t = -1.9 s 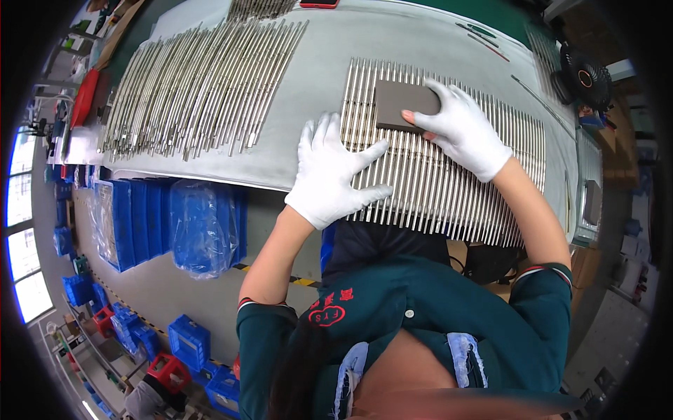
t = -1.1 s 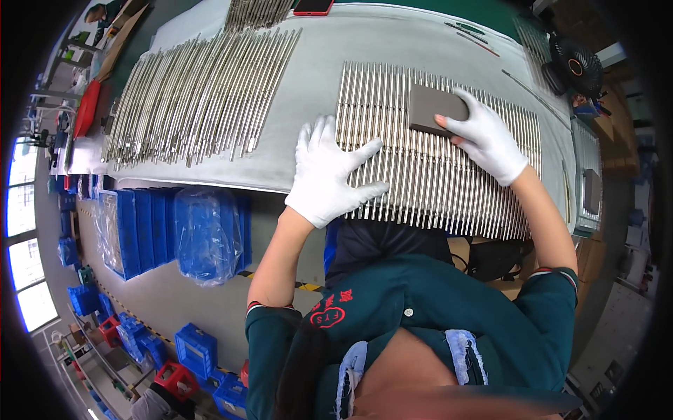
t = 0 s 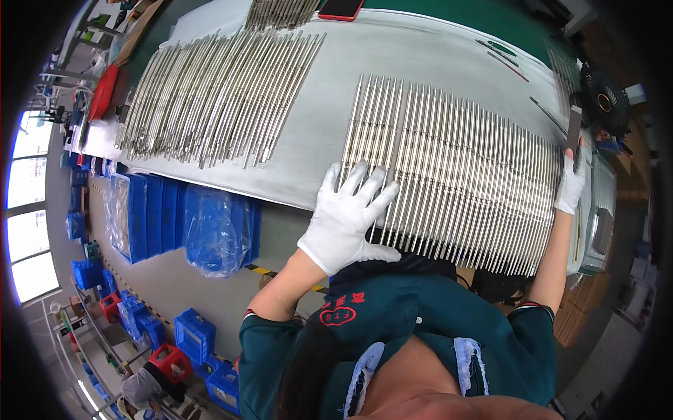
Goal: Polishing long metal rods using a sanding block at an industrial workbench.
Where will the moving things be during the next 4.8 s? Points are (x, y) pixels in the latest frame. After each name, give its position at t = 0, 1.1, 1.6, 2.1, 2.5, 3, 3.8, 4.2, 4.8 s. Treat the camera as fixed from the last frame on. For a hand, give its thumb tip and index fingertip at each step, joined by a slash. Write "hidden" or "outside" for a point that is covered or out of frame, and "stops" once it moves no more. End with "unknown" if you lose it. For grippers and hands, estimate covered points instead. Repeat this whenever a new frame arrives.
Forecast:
bunch of metal rods: (371, 150) (356, 148) (368, 151) (348, 149) (335, 148) stops
bunch of metal rods: (414, 160) (414, 160) (414, 160) (414, 160) (414, 160) (399, 156) (412, 161) (392, 157) (413, 163)
left hand: (392, 257)/(392, 182) (370, 252)/(363, 177) (390, 264)/(394, 190) (363, 244)/(347, 174) (418, 272)/(430, 203) (405, 263)/(413, 197) (419, 274)/(434, 208) (395, 265)/(405, 198) (417, 270)/(432, 207)
right hand: (570, 150)/(582, 139) (565, 148)/(573, 136) (565, 147)/(571, 135) stops

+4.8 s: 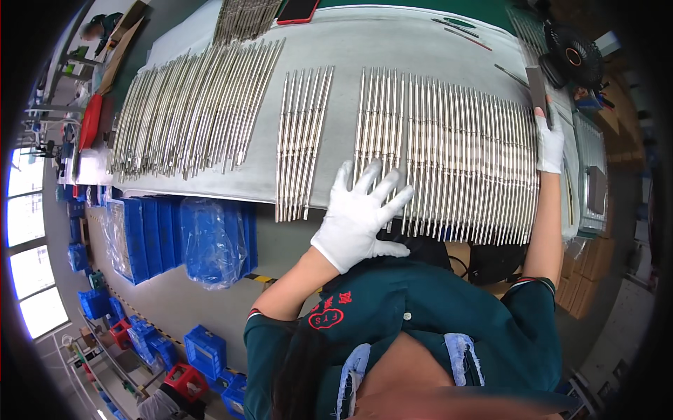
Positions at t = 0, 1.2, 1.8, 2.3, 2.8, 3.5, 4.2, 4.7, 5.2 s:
grey sanding block: (537, 89) (533, 88) (536, 87) (550, 88) (563, 91) stops
bunch of metal rods: (380, 145) (342, 142) stops
bunch of metal rods: (428, 154) (400, 149) (418, 152) (386, 148) stops
bunch of metal rods: (462, 161) (462, 161) (462, 161) (462, 161) (457, 157) (452, 156) (444, 155) (434, 154) (432, 155)
left hand: (402, 253)/(407, 187) (404, 251)/(418, 187) (426, 258)/(450, 205) (435, 261)/(461, 201) (456, 266)/(479, 200) (452, 267)/(471, 199) (447, 267)/(466, 198) (436, 266)/(455, 203) (437, 262)/(454, 201)
right hand: (536, 108)/(544, 95) (532, 106)/(541, 93) (534, 106)/(543, 94) (544, 106)/(555, 96) (560, 110)/(563, 100) (563, 113)/(558, 104) stops

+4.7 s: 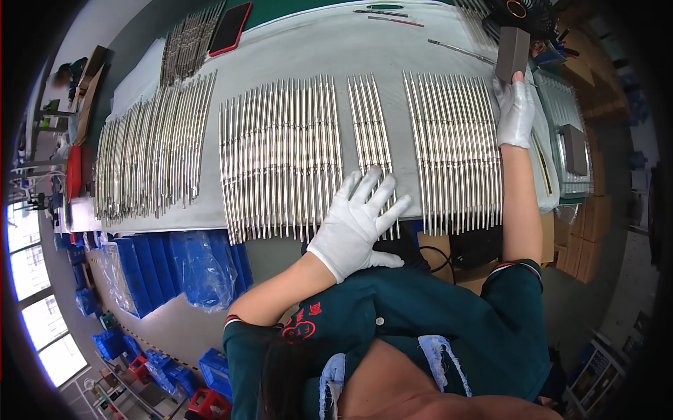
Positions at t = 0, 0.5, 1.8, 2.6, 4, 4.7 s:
grey sanding block: (512, 52) (513, 53) (438, 106) (470, 105) (517, 59) (516, 59)
bunch of metal rods: (372, 150) (371, 152) (351, 154) stops
bunch of metal rods: (435, 152) (435, 152) (435, 152) (435, 152) (410, 150) (427, 148)
left hand: (398, 263)/(405, 196) (398, 259)/(404, 194) (435, 219)/(424, 154) (435, 219)/(422, 152) (412, 261)/(425, 197) (435, 259)/(455, 197)
right hand: (517, 73)/(509, 66) (515, 73)/(508, 67) (452, 132)/(428, 112) (484, 137)/(476, 107) (512, 81)/(527, 68) (512, 81)/(526, 68)

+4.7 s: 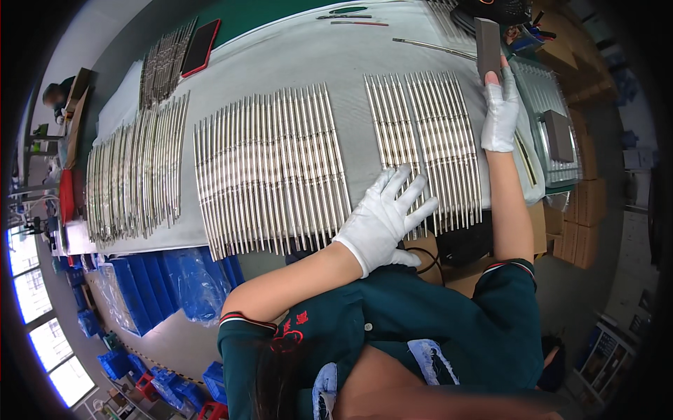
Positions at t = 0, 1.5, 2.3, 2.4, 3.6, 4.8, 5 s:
grey sanding block: (488, 48) (489, 48) (318, 141) (323, 137) (366, 132) (350, 165) (387, 146)
bunch of metal rods: (395, 151) (351, 159) (317, 168) stops
left hand: (416, 262)/(432, 198) (385, 254)/(385, 197) (371, 252)/(367, 214) (370, 251)/(367, 214) (381, 251)/(372, 212) (380, 251)/(371, 212) (374, 253)/(366, 213)
right hand: (484, 71)/(500, 56) (489, 72)/(501, 59) (360, 159)/(329, 153) (366, 154)/(333, 147) (387, 157)/(355, 142) (392, 184)/(353, 173) (412, 172)/(384, 145)

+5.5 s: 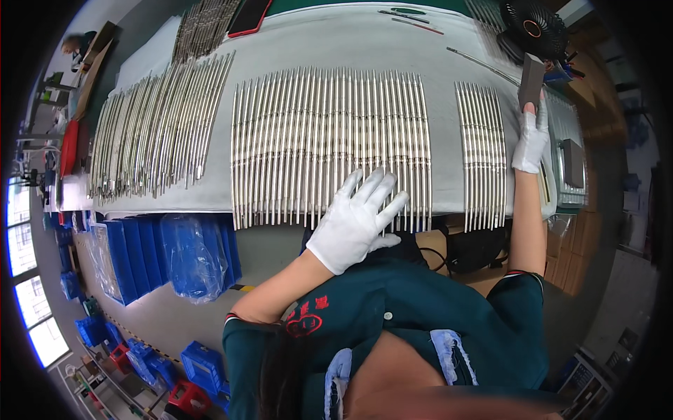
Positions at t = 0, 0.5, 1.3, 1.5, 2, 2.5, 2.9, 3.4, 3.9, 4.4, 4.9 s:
grey sanding block: (531, 81) (532, 85) (563, 106) (562, 106) (560, 105) (560, 108) (561, 109) (564, 110) (563, 109) (558, 106) (467, 104)
bunch of metal rods: (484, 153) (484, 153) (486, 152) (484, 151) (450, 148) (467, 150) (442, 146) (426, 148) (439, 150) stops
left hand: (393, 242)/(404, 194) (426, 245)/(444, 197) (460, 263)/(487, 203) (459, 260)/(486, 201) (433, 262)/(455, 201) (462, 259)/(486, 201) (462, 257)/(481, 197) (483, 244)/(496, 184) (449, 240)/(468, 190) (440, 228)/(457, 186) (434, 224)/(448, 185)
right hand: (526, 103)/(535, 91) (524, 107)/(537, 94) (564, 129)/(554, 107) (565, 131)/(553, 108) (565, 130)/(552, 107) (566, 132)/(553, 108) (566, 133)/(555, 110) (570, 134)/(558, 111) (569, 132)/(556, 110) (565, 127)/(552, 107) (468, 132)/(480, 98)

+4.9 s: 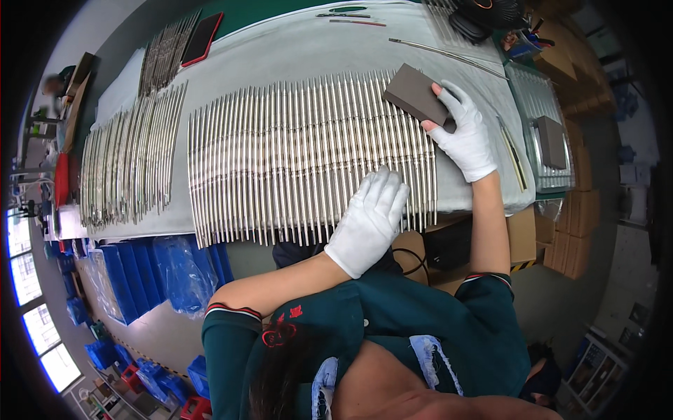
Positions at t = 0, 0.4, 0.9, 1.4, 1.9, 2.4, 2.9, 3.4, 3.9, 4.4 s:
grey sanding block: (417, 96) (415, 106) (404, 124) (404, 135) (422, 138) (407, 142) (491, 83) (494, 86) stops
bunch of metal rods: (395, 151) (393, 152) (393, 156) (393, 165) (391, 160) (393, 172) (394, 150) stops
left hand: (395, 226)/(402, 185) (405, 244)/(410, 200) (410, 243)/(411, 204) (412, 244)/(412, 203) (414, 244)/(412, 202) (413, 245)/(412, 201) (402, 245)/(406, 193) (402, 237)/(408, 191) (421, 239)/(431, 191) (433, 243)/(445, 192)
right hand: (423, 125)/(432, 87) (427, 138)/(421, 103) (423, 160)/(402, 135) (425, 169)/(404, 142) (440, 174)/(421, 144) (435, 182)/(419, 152) (482, 112)/(506, 89) (479, 114)/(508, 93) (481, 116)/(512, 95) (482, 118)/(514, 97)

